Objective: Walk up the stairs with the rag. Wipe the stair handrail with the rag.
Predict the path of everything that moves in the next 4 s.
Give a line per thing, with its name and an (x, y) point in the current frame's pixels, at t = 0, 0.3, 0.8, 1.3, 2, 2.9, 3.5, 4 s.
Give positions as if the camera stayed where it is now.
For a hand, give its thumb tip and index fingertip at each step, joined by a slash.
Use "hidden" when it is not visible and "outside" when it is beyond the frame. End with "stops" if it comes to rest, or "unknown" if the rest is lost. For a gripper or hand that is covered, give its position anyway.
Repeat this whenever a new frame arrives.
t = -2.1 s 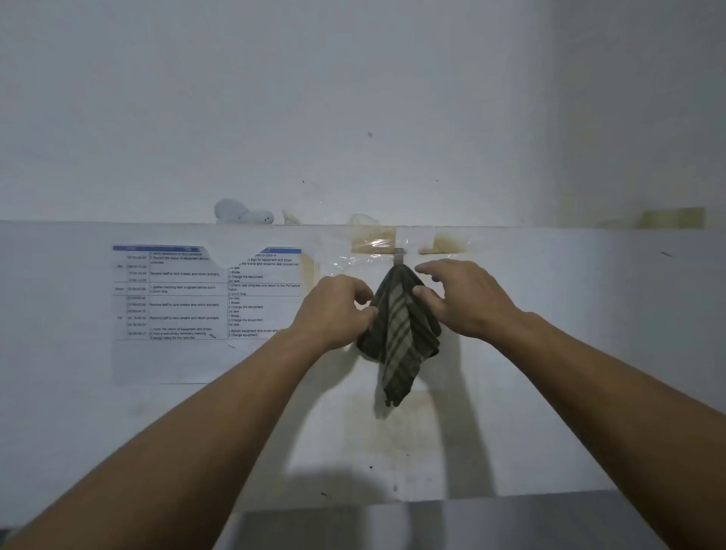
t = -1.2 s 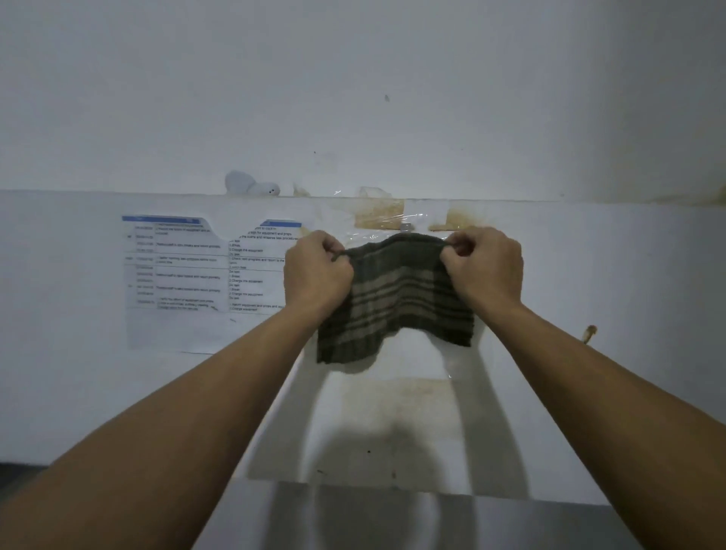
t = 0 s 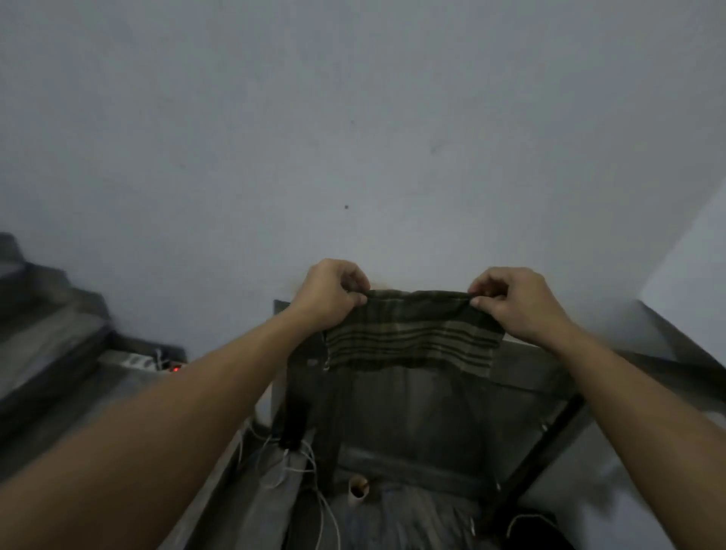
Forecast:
green plaid rag: (414, 331) (290, 322) outside outside hidden hidden hidden hidden
left hand: (364, 298)/(367, 293) (233, 310)/(238, 303) outside outside unknown
right hand: (471, 306)/(468, 299) (336, 288)/(331, 284) (63, 293)/(49, 290) outside unknown

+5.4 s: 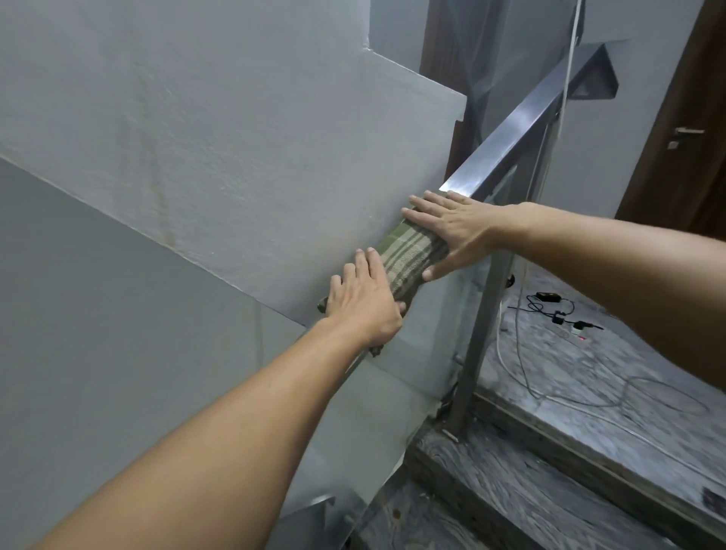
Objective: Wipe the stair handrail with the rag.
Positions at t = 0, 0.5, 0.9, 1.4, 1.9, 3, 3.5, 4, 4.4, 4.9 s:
green plaid rag: (405, 259) (384, 280) (340, 333) (263, 422) (185, 511) outside outside hidden hidden hidden
left hand: (400, 298)/(366, 246) (381, 324)/(345, 271) (337, 380)/(297, 320) (251, 487)/(213, 408) outside/(132, 500) outside outside unknown
right hand: (419, 275)/(403, 207) (403, 292)/(388, 231) (366, 341)/(352, 272) (304, 423)/(263, 362) (225, 507)/(193, 442) outside unknown

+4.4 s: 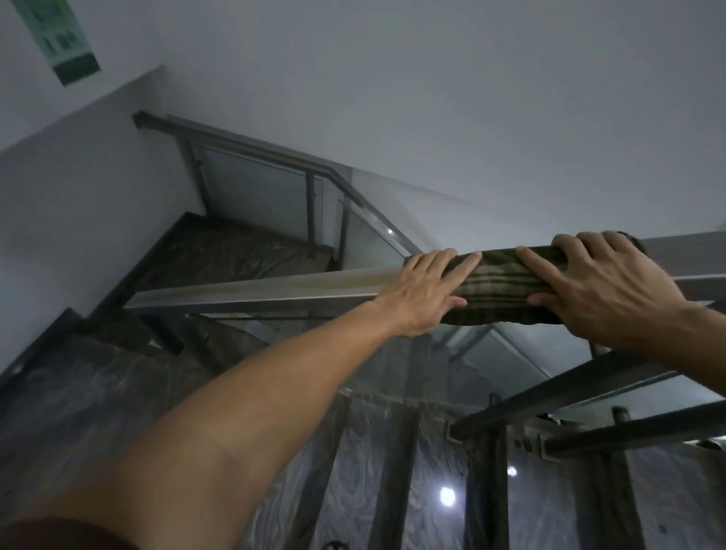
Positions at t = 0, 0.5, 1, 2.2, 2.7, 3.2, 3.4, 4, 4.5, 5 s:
green plaid rag: (499, 286) (364, 292) (281, 299) (155, 306) (140, 305) (135, 302) stops
left hand: (466, 299)/(473, 249) (342, 299)/(349, 260) (268, 305)/(275, 271) (146, 312)/(155, 289) (130, 312)/(138, 290) (122, 311)/(132, 289) (127, 307)/(133, 287) (132, 304)/(143, 289) (134, 306)/(136, 287) (135, 301)/(146, 292)
right hand: (530, 291)/(537, 246) (370, 299)/(379, 255) (279, 300)/(297, 269) (144, 307)/(167, 286) (137, 309)/(154, 290) (134, 310)/(152, 290) (127, 307)/(148, 289) (131, 311)/(147, 293) (127, 312)/(141, 295) (130, 304)/(131, 298)

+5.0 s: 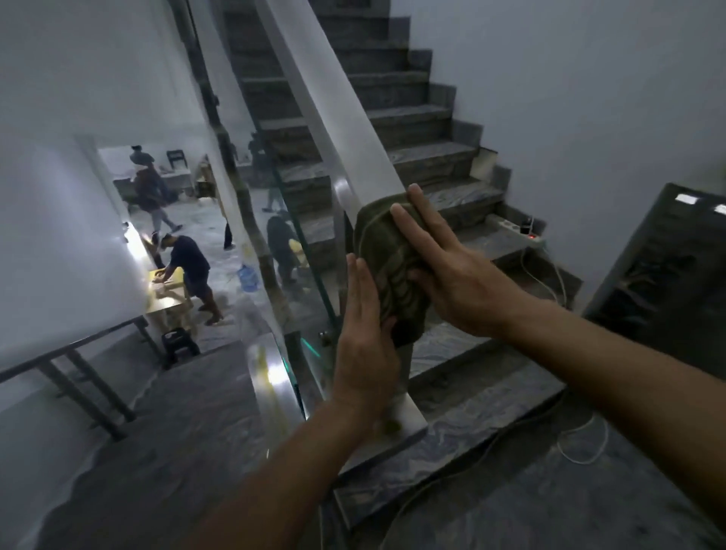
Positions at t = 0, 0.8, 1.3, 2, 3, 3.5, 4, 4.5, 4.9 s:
green plaid rag: (392, 270) (390, 374) (388, 420) (340, 454) (305, 455) (293, 429) (284, 396) (271, 373) (271, 383)
left hand: (396, 303)/(359, 254) (382, 431)/(368, 354) (373, 464)/(376, 398) (329, 497)/(324, 422) (286, 450)/(289, 415) (278, 406)/(280, 373) (275, 380)/(279, 346) (267, 354)/(269, 328) (259, 376)/(254, 346)
right hand: (408, 269)/(395, 206) (407, 391)/(410, 338) (416, 441)/(400, 387) (365, 476)/(362, 422) (315, 501)/(323, 445) (280, 472)/(289, 430) (261, 447)/(277, 401) (253, 413)/(269, 373) (254, 440)/(266, 393)

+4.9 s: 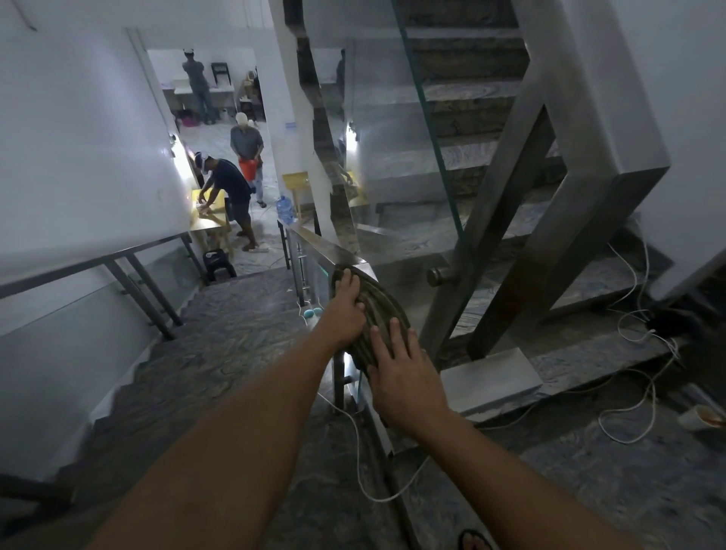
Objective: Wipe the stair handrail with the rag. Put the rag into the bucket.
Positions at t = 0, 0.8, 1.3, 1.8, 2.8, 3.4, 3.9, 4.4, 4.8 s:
green plaid rag: (377, 312) (418, 398) (456, 398) (480, 388) (654, 512) outside outside outside outside
left hand: (361, 304)/(354, 272) (404, 379)/(388, 337) (441, 437)/(418, 385) (453, 417)/(455, 366) (581, 470)/(594, 463) outside outside outside outside
right hand: (366, 364)/(376, 321) (438, 458)/(434, 399) (501, 439)/(479, 396) (509, 418)/(496, 378) outside outside outside outside outside

